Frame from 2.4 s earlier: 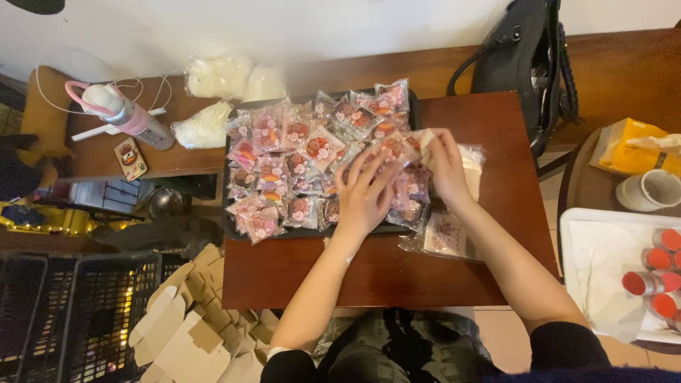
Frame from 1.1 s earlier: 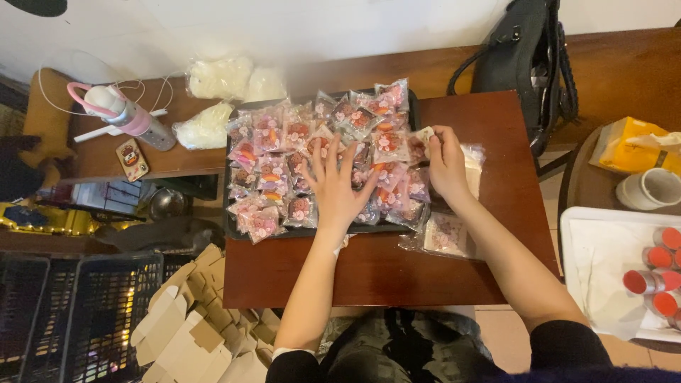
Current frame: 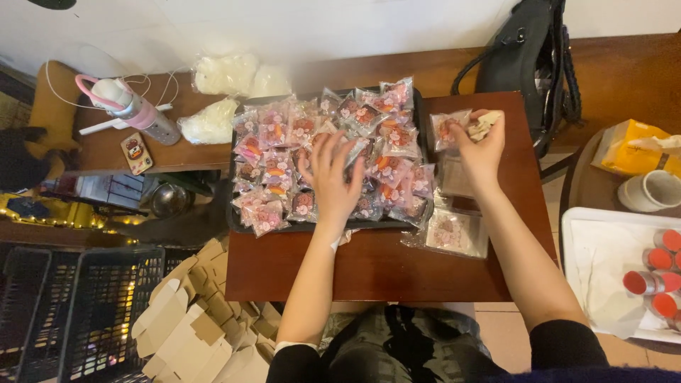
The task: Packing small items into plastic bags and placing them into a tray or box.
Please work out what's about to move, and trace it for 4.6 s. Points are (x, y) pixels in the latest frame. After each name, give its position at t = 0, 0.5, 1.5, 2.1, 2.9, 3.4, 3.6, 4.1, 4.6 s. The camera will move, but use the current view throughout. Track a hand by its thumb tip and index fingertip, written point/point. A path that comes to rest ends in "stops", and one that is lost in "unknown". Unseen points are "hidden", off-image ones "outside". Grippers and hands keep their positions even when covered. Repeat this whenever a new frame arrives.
crumpled white tissue: (484, 126) (359, 188) (465, 144) (462, 146) (440, 147) (452, 131) (375, 118) (335, 107) (342, 148)
flower-print packet with red-brown sweet: (449, 129) hidden hidden hidden (439, 135) (433, 129) (363, 116) (324, 108) (329, 105)
flower-print packet with red sweet: (324, 142) (324, 142) (324, 142) (324, 142) (324, 142) (324, 142) (324, 141) (280, 153) (329, 192)
left hand: (365, 160)/(357, 142) (321, 155)/(327, 139) (388, 175)/(385, 161) (400, 187)/(398, 170) (396, 180)/(394, 167) (338, 154)/(329, 137) (337, 154)/(322, 134) (296, 150)/(269, 135) (334, 207)/(335, 186)
right hand: (452, 127)/(471, 121) (361, 185)/(357, 172) (464, 145)/(466, 143) (468, 143)/(460, 142) (437, 160)/(444, 135) (446, 135)/(446, 128) (374, 123)/(371, 110) (328, 114)/(331, 104) (354, 159)/(340, 141)

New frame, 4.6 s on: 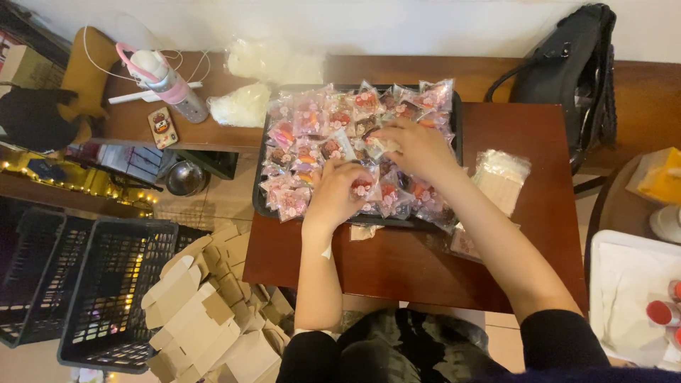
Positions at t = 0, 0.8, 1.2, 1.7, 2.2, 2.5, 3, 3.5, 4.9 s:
crumpled white tissue: (377, 145) (360, 132) (365, 130) (402, 197) (391, 198) (422, 182) (451, 171) (451, 175) (440, 166)
flower-print packet with red sweet: (362, 186) (362, 186) (362, 186) (362, 186) (368, 190) stops
pink packet with orange sweet: (422, 166) (422, 166) (422, 166) (422, 166) (422, 166) (419, 170) (433, 165) (433, 156) (422, 158)
left hand: (362, 203)/(366, 181) (339, 169)/(331, 146) (337, 165)/(330, 137) (369, 190)/(338, 132) (362, 187)/(336, 142) (370, 193)/(350, 139) (384, 203)/(361, 141) (382, 202)/(355, 139) (420, 215)/(409, 189)
right hand: (387, 156)/(376, 137) (363, 144)/(364, 129) (370, 141)/(371, 129) (399, 216)/(394, 188) (395, 207)/(395, 181) (405, 204)/(415, 162) (441, 180)/(442, 163) (428, 191)/(438, 170) (435, 176)/(433, 147)

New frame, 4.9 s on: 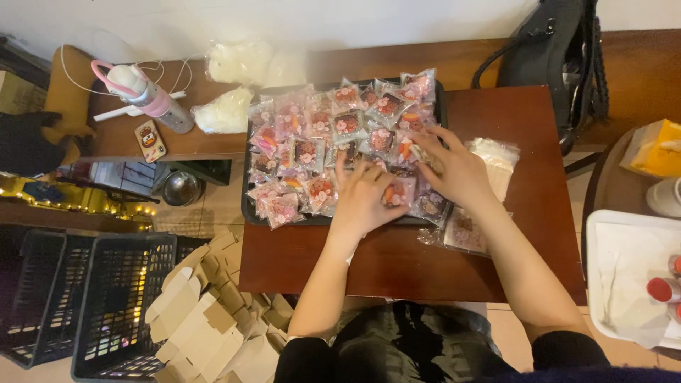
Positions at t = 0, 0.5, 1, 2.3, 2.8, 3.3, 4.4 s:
crumpled white tissue: (424, 156) (442, 163) (451, 160) (457, 127) (456, 140) (455, 134) (454, 131)
left hand: (407, 208)/(394, 182) (389, 178)/(374, 163) (348, 179)/(332, 161) (302, 199)/(288, 181) (316, 201)/(307, 188) (319, 200)/(309, 187) (315, 200)/(303, 184)
right hand: (420, 167)/(415, 137) (424, 178)/(438, 159) (429, 159)/(440, 154) (459, 137)/(460, 118) (453, 135)/(455, 129) (456, 147)/(459, 129) (487, 113)/(486, 105)

